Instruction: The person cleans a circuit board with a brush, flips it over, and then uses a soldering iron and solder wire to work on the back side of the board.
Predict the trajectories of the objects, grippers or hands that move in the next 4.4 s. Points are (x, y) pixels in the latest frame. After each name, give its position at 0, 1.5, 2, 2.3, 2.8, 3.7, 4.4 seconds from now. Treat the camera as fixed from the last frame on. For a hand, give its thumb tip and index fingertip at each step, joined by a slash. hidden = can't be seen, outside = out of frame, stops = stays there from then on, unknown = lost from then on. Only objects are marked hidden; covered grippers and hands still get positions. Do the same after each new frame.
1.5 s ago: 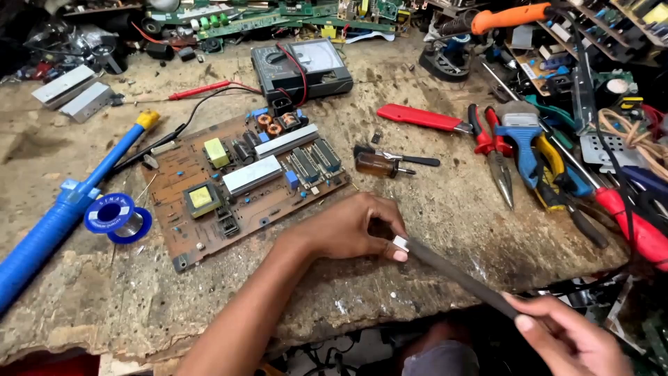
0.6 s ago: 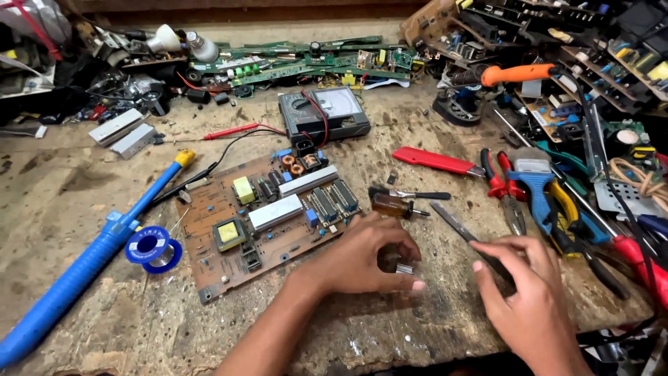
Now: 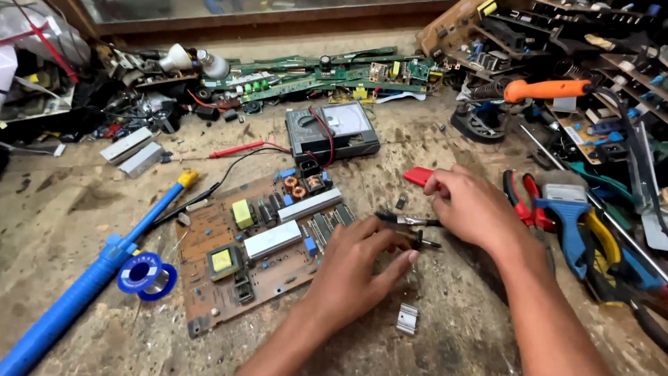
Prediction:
small finned aluminium heatsink: (407, 319) (407, 319) (407, 319) (407, 319) (408, 319) (374, 289) (375, 290)
small black brush: (410, 220) (410, 220) (410, 220) (414, 224) (423, 190) (380, 252) (381, 259)
left hand: (415, 258)/(409, 251) (152, 162)/(147, 158) (213, 154)/(201, 143) (272, 179)/(262, 176) (385, 322)/(387, 265) (357, 306)/(357, 288) (356, 305)/(358, 287)
right hand: (437, 203)/(430, 199) (441, 211)/(439, 211) (438, 213)/(437, 207) (427, 225)/(431, 214) (439, 203)/(439, 195) (391, 237)/(394, 246) (388, 247)/(398, 257)

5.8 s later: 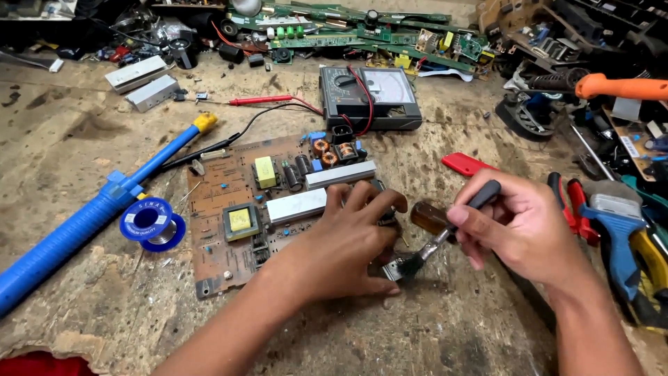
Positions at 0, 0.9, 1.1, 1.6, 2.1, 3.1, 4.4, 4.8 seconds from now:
small finned aluminium heatsink: (395, 270) (406, 279) (402, 278) (405, 277) (408, 272) (401, 267) stops
small black brush: (447, 232) (432, 237) (450, 238) (449, 230) (459, 223) (440, 231) (439, 224) (446, 221)
left hand: (396, 297)/(373, 262) (391, 297)/(389, 268) (389, 296)/(385, 273) (391, 295)/(387, 274) (406, 280)/(390, 270) (391, 282)/(388, 264) (395, 280)/(389, 259) (396, 286)/(387, 266)
right hand: (451, 215)/(460, 222) (427, 237)/(440, 234) (455, 230)/(459, 234) (453, 224)/(455, 227) (466, 212)/(472, 216) (443, 225)/(451, 228) (436, 214)/(450, 219) (443, 216)/(452, 220)

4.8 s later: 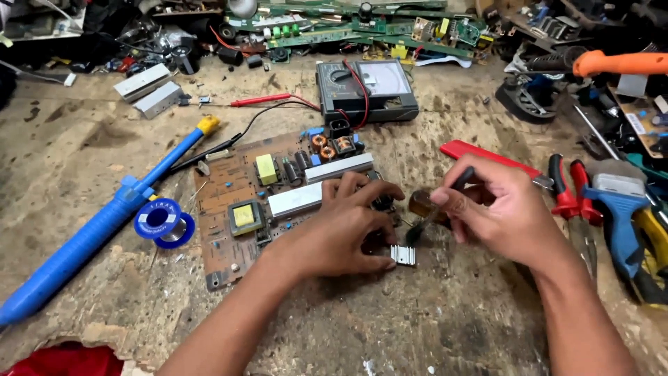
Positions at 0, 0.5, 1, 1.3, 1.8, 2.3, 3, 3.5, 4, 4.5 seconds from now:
small finned aluminium heatsink: (403, 255) (400, 255) (399, 255) (400, 255) (402, 253) (401, 253) (400, 257) (401, 256) (401, 251) (301, 141)
small black brush: (438, 207) (432, 209) (425, 216) (429, 212) (434, 208) (428, 212) (421, 224) (425, 223) (440, 204) (457, 185)
left hand: (392, 271)/(383, 253) (389, 269)/(386, 250) (389, 269)/(384, 250) (389, 266)/(384, 248) (391, 266)/(383, 247) (388, 265)/(384, 247) (384, 266)/(384, 249) (387, 268)/(382, 248) (389, 261)/(387, 245) (304, 163)/(295, 139)
right hand: (434, 202)/(443, 205) (432, 201)/(442, 206) (422, 204)/(435, 209) (426, 203)/(438, 206) (434, 204)/(439, 206) (426, 207)/(437, 209) (421, 217)/(433, 219) (422, 213)/(438, 216) (449, 193)/(456, 201) (447, 154)/(450, 164)

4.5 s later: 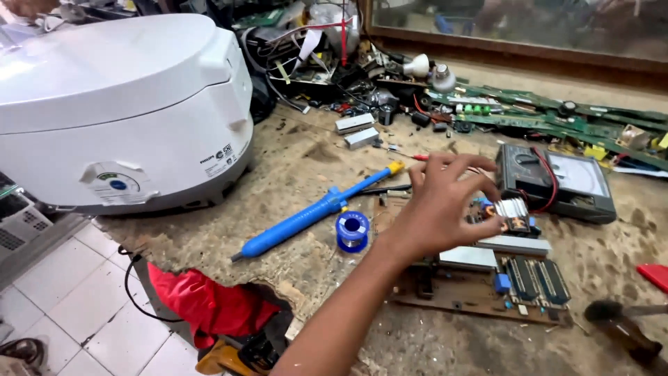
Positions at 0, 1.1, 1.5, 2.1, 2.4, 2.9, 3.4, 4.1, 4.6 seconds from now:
small finned aluminium heatsink: (509, 210) (389, 154) (364, 143) stops
small black brush: (642, 310) (645, 304) (664, 301) outside outside (617, 309) (609, 327) (627, 369) (624, 342)
brown power supply circuit board: (470, 257) (470, 257) (470, 257) (471, 261) (476, 268) (491, 294) (513, 309) (550, 345) (535, 332)
stubby amber-handled screwdriver: (629, 337) (629, 337) (629, 337) outside outside stops
left hand: (501, 228)/(494, 205) (371, 149)/(358, 131) (445, 231)/(429, 203) (428, 280)/(422, 240) (440, 288)/(435, 248) (475, 334)/(459, 291) outside/(488, 320) (484, 333)/(452, 304) (497, 289)/(473, 262)
right hand: (637, 271)/(636, 284) (651, 279)/(646, 299) outside outside outside (660, 303)/(627, 310) (645, 306)/(621, 322) (651, 323)/(638, 356) (665, 307)/(640, 328)

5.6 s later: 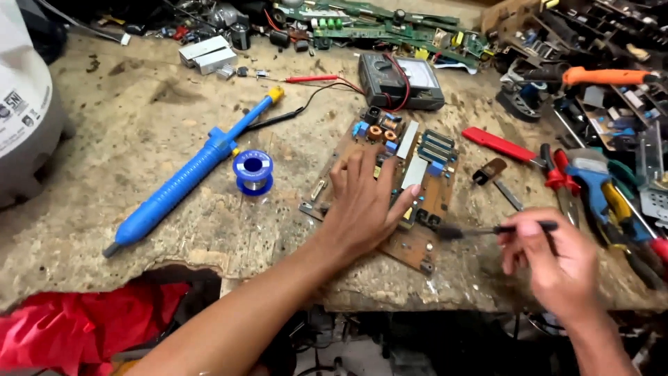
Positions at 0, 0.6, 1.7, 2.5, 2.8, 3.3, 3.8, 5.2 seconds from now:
small black brush: (496, 230) (492, 236) (529, 196) (470, 210) (452, 224) (474, 216) (495, 197) (480, 163)
brown power supply circuit board: (388, 186) (401, 184) (423, 187) (419, 186) (417, 182) stops
left hand: (415, 191)/(393, 175) (425, 200)/(402, 174) (426, 232)/(411, 194) (419, 167)/(406, 156) (416, 171)/(401, 155) (408, 162)/(391, 143) (411, 171)/(394, 147) (417, 170)/(395, 141)
right hand: (521, 230)/(505, 230) (512, 233)/(493, 239) (544, 176)/(525, 194) (490, 207)/(471, 213) (470, 230)/(455, 231) (491, 213)/(473, 221) (518, 189)/(498, 196) (497, 162)/(485, 164)

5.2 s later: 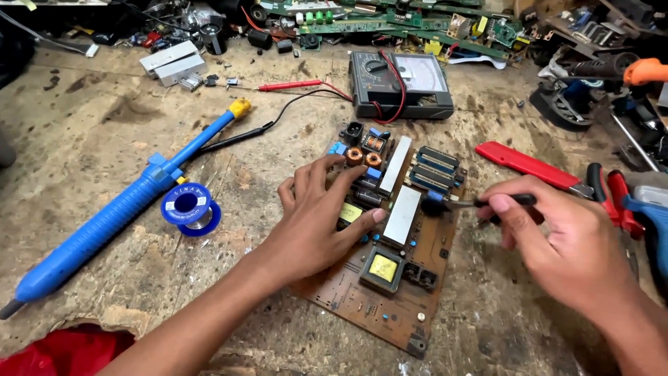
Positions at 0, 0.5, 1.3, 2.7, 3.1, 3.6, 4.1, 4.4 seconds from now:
small black brush: (476, 204) (491, 212) (485, 251) (453, 357) (459, 342) (486, 342) (436, 323) (424, 320)
left hand: (383, 213)/(366, 167) (384, 215)/(368, 168) (395, 203)/(381, 163) (393, 202)/(375, 158) (403, 212)/(386, 158) (396, 208)/(384, 162) (390, 202)/(379, 162) (390, 201)/(377, 163)
right hand: (498, 204)/(485, 204) (514, 209)/(501, 215) (501, 240)/(487, 248) (463, 357)/(458, 361) (460, 333)/(468, 347) (472, 341)/(477, 355) (444, 328)/(443, 330) (443, 328)/(433, 330)

